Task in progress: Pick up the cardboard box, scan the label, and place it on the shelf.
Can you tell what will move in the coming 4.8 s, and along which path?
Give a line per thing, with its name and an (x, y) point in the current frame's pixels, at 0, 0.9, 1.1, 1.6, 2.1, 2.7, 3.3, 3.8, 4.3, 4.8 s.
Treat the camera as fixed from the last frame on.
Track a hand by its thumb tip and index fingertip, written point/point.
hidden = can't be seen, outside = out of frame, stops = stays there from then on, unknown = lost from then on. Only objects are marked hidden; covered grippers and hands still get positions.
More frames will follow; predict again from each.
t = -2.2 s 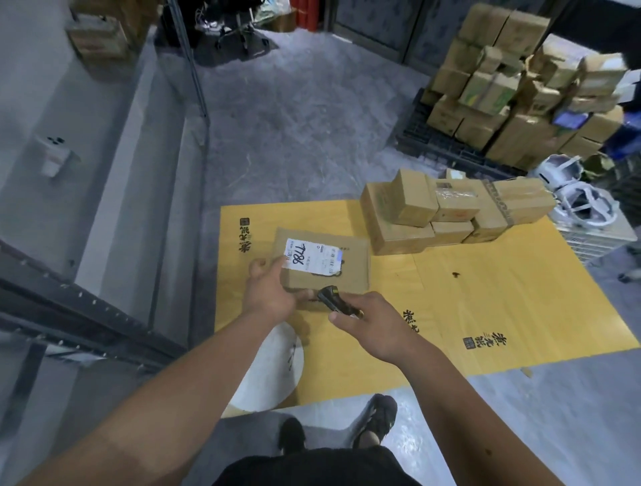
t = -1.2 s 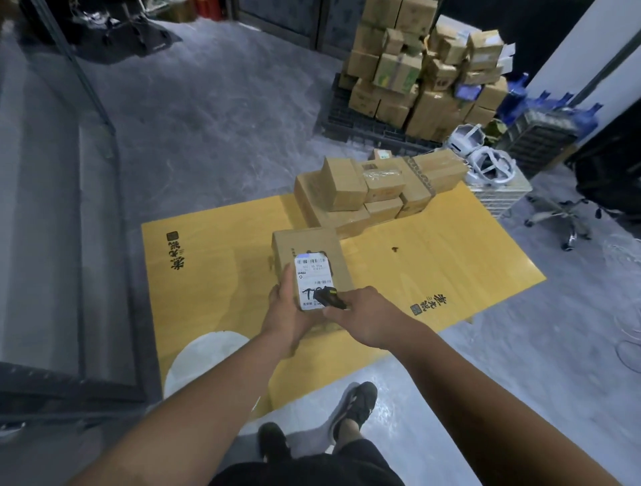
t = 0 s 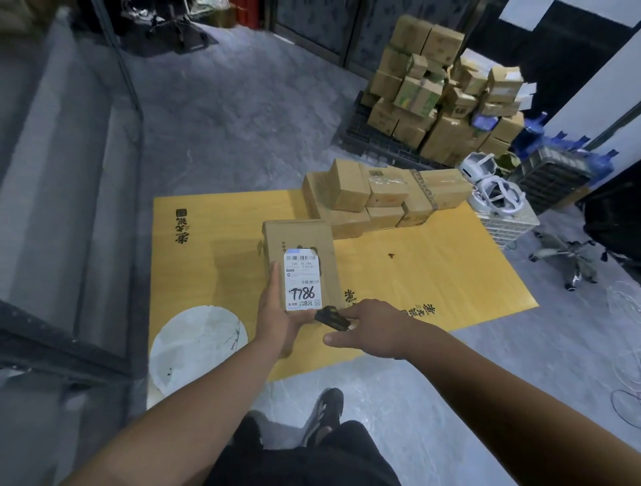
cardboard box marked 7786: (301, 269) outside outside hidden hidden hidden hidden hidden hidden hidden
black handheld barcode scanner: (333, 319) outside outside hidden hidden hidden hidden hidden hidden outside
left hand: (295, 272)/(302, 270) outside outside unknown
right hand: (323, 334)/(332, 319) outside outside unknown

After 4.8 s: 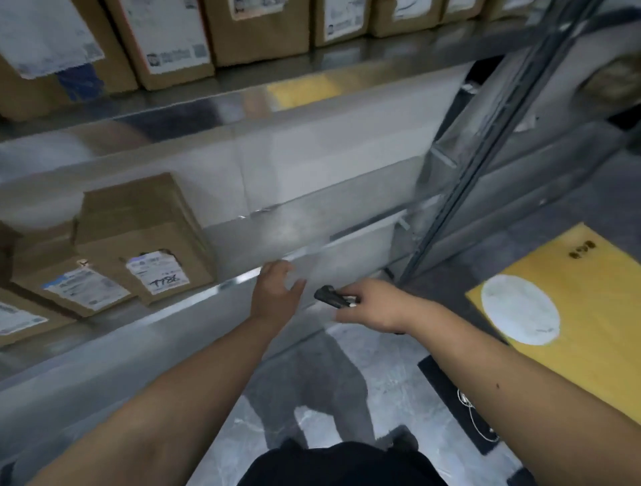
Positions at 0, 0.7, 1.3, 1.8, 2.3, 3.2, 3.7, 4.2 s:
small cardboard box with blue-and-white label: hidden outside outside outside outside (630, 341) (629, 351) outside
black handheld barcode scanner: (335, 298) outside outside outside outside outside outside outside
left hand: (302, 283)/(294, 274) (620, 349)/(614, 322) outside outside outside (622, 335)/(628, 328) (623, 356)/(609, 326) outside
right hand: (329, 313)/(331, 303) outside outside outside outside outside outside outside

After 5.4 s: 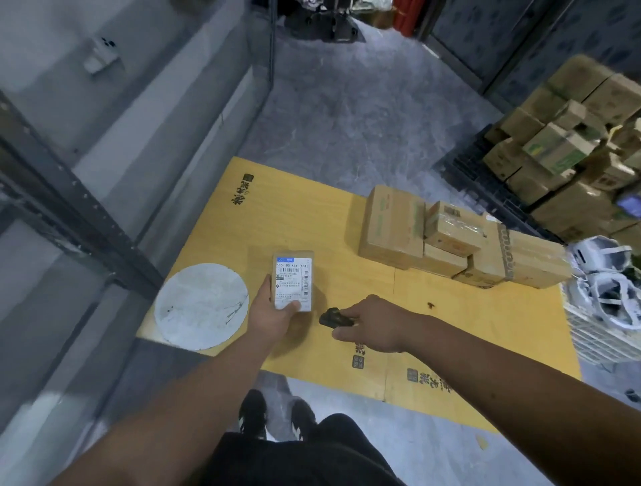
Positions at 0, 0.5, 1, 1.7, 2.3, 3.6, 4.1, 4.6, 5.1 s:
small cardboard box with blue-and-white label: (292, 282) (73, 431) outside outside outside hidden hidden hidden hidden
black handheld barcode scanner: (337, 319) (167, 406) outside outside outside outside outside (115, 425) (355, 299)
left hand: (295, 304)/(288, 280) (114, 437)/(54, 425) outside outside outside outside outside (56, 392)/(47, 353) (311, 277)/(309, 253)
right hand: (332, 330)/(337, 325) (185, 419)/(188, 406) outside outside outside outside outside (118, 451)/(154, 432) (351, 314)/(363, 313)

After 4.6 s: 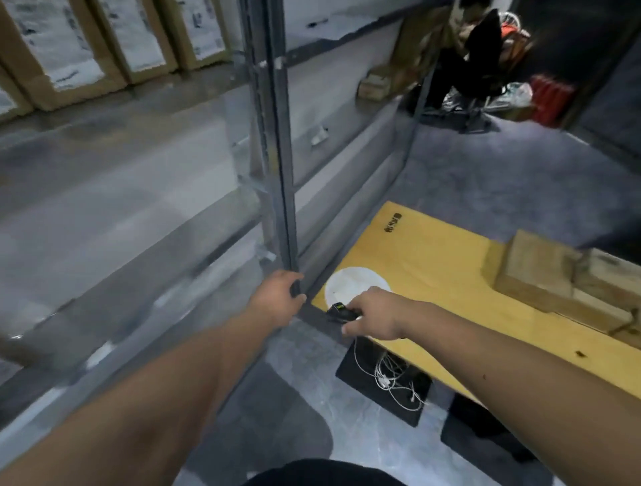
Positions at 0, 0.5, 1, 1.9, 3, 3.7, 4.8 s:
flat cardboard box marked 3521: (538, 273) (538, 273) (538, 273) (536, 265) (470, 250) (438, 255) (468, 267)
black handheld barcode scanner: (343, 313) (509, 297) (582, 300) (604, 304) (502, 276) (471, 271) (496, 269)
left hand: (303, 295)/(299, 275) (465, 279)/(463, 264) (532, 289)/(528, 270) (578, 298)/(536, 262) (459, 257)/(456, 249) (436, 267)/(422, 229) (465, 272)/(452, 233)
right hand: (342, 329)/(361, 327) (506, 304)/(516, 313) (578, 303)/(582, 310) (606, 308)/(597, 305) (497, 278)/(502, 276) (466, 272)/(468, 274) (496, 268)/(498, 280)

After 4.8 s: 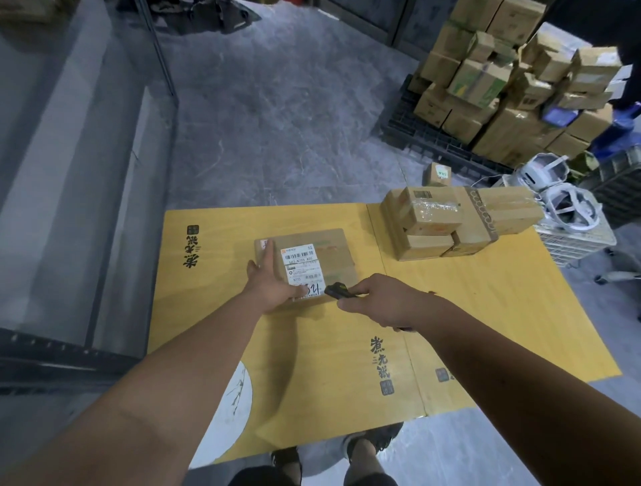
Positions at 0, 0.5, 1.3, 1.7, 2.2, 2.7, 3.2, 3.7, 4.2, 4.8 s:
flat cardboard box marked 3521: (306, 266) (315, 285) (320, 298) (300, 316) (153, 462) hidden hidden hidden hidden hidden
black handheld barcode scanner: (340, 292) (346, 319) (358, 352) (322, 343) (194, 485) outside hidden hidden outside outside
left hand: (308, 291)/(268, 240) (319, 313)/(274, 259) (320, 329)/(277, 272) (302, 348)/(250, 298) (201, 474)/outside unknown
right hand: (341, 297)/(347, 300) (351, 329)/(363, 331) (364, 363)/(380, 366) (330, 354)/(344, 353) outside/(220, 474) outside unknown

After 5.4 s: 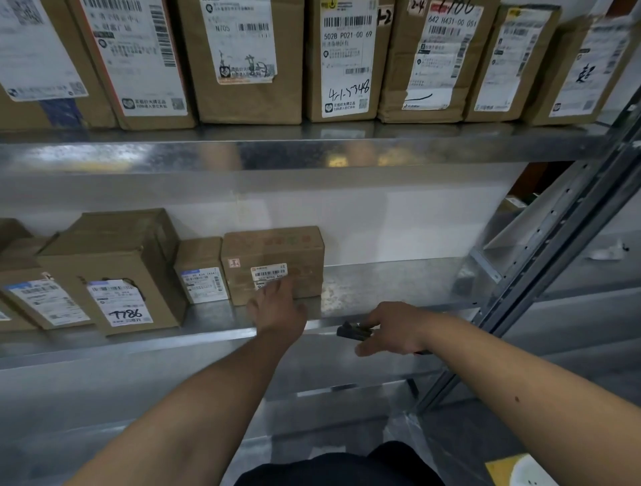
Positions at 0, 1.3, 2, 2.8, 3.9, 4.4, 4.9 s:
black handheld barcode scanner: (354, 332) (386, 346) outside hidden hidden outside outside
left hand: (298, 305)/(294, 279) (359, 323)/(349, 286) outside/(624, 438) unknown
right hand: (353, 349)/(362, 337) (383, 363)/(398, 350) outside unknown

